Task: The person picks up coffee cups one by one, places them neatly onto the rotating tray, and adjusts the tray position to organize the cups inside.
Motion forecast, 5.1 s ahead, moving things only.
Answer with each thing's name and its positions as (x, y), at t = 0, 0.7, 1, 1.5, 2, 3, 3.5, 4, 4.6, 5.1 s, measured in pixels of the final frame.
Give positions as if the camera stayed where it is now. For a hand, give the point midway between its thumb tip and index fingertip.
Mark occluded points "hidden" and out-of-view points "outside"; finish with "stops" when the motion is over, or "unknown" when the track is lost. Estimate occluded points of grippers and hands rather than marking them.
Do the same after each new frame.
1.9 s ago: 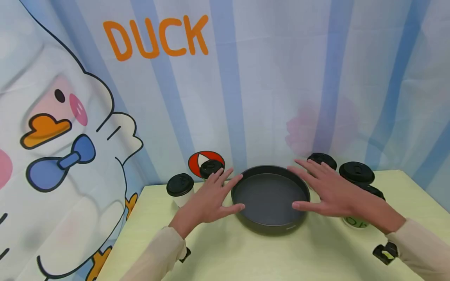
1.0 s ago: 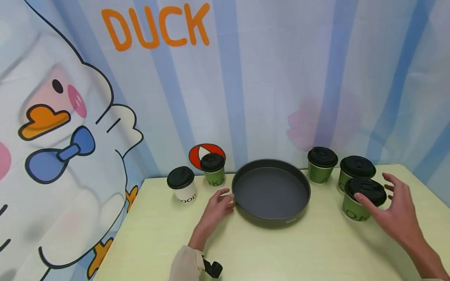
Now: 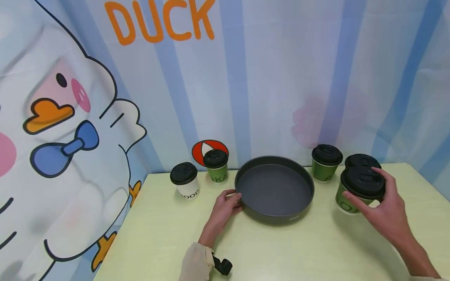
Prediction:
green coffee cup with black lid: (359, 190) (317, 186) (299, 185) (276, 190) (273, 192) (269, 196) (269, 196) (267, 196) (262, 194) (259, 193)
right hand: (350, 177) (310, 173) (293, 172) (271, 176) (267, 179) (270, 183) (305, 184) (303, 189) stops

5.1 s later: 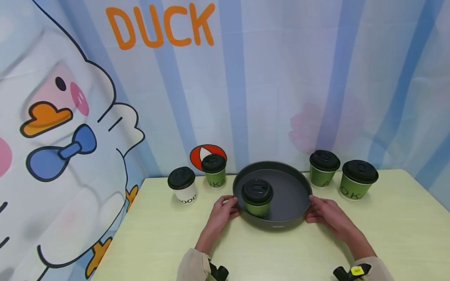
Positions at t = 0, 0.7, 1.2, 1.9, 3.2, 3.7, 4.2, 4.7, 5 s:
green coffee cup with black lid: (257, 198) (251, 195) (250, 195) (247, 192) stops
right hand: (300, 197) (299, 199) (300, 197) (299, 197) (348, 164) (352, 165) (344, 170) stops

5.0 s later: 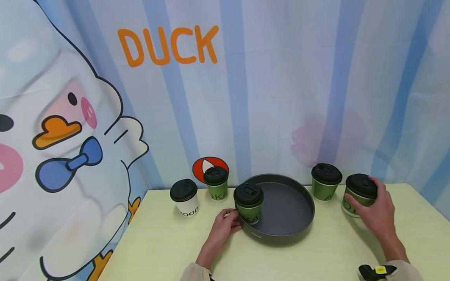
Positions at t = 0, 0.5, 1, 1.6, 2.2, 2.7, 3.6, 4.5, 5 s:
green coffee cup with black lid: (359, 195) (365, 185) (371, 170) (343, 173) (303, 186) (282, 200) (271, 211) (271, 214) (272, 215)
right hand: (349, 182) (355, 174) (359, 164) (332, 169) (294, 180) (274, 191) (263, 201) (262, 206) (263, 206)

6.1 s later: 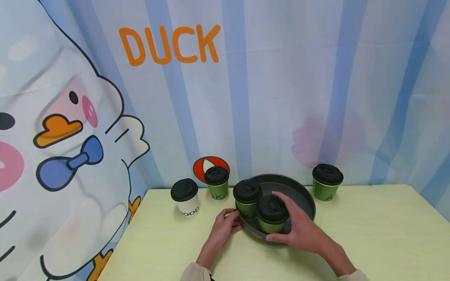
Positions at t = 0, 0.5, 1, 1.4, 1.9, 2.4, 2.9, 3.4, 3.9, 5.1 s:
green coffee cup with black lid: (247, 200) (247, 200) (247, 200) (247, 199) (247, 193) (246, 191) (247, 189) (248, 186) (250, 182) (254, 178)
green coffee cup with black lid: (272, 215) (272, 215) (272, 215) (272, 215) (264, 213) (262, 212) (259, 211) (256, 210) (252, 207) (249, 203)
right hand: (266, 208) (298, 193) (305, 199) (303, 205) (300, 214) (303, 206) (302, 213) (303, 206) (302, 214) (302, 213)

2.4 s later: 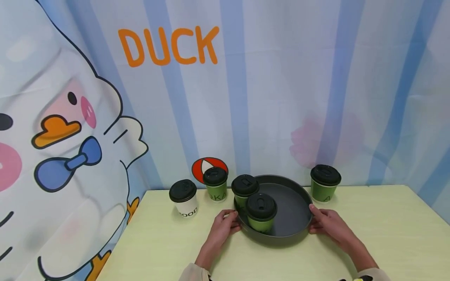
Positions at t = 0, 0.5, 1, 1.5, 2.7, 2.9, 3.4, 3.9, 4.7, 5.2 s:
green coffee cup with black lid: (245, 192) (245, 189) (246, 187) (249, 183) (253, 179) stops
green coffee cup with black lid: (261, 212) (257, 212) (255, 210) (250, 208) (247, 204) stops
right hand: (301, 206) (300, 214) (302, 206) (300, 215) (301, 214) (307, 208) (325, 188) (317, 176) (312, 173) (314, 176)

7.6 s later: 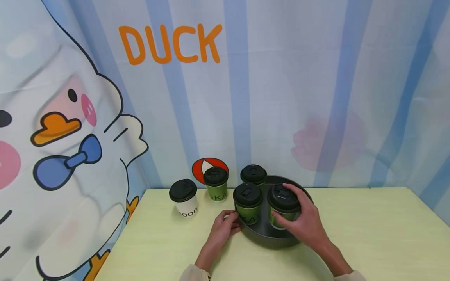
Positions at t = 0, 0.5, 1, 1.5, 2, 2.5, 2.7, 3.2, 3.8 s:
green coffee cup with black lid: (248, 204) (248, 204) (248, 204) (248, 204) (248, 204) (248, 204) (247, 204) (246, 200) (245, 195)
green coffee cup with black lid: (283, 207) (279, 214) (277, 215) (276, 216) (276, 217) (276, 217) (275, 217) (271, 216) (264, 214)
right hand: (274, 194) (269, 203) (266, 206) (265, 207) (271, 203) (306, 195) (305, 198) (303, 204) (304, 204)

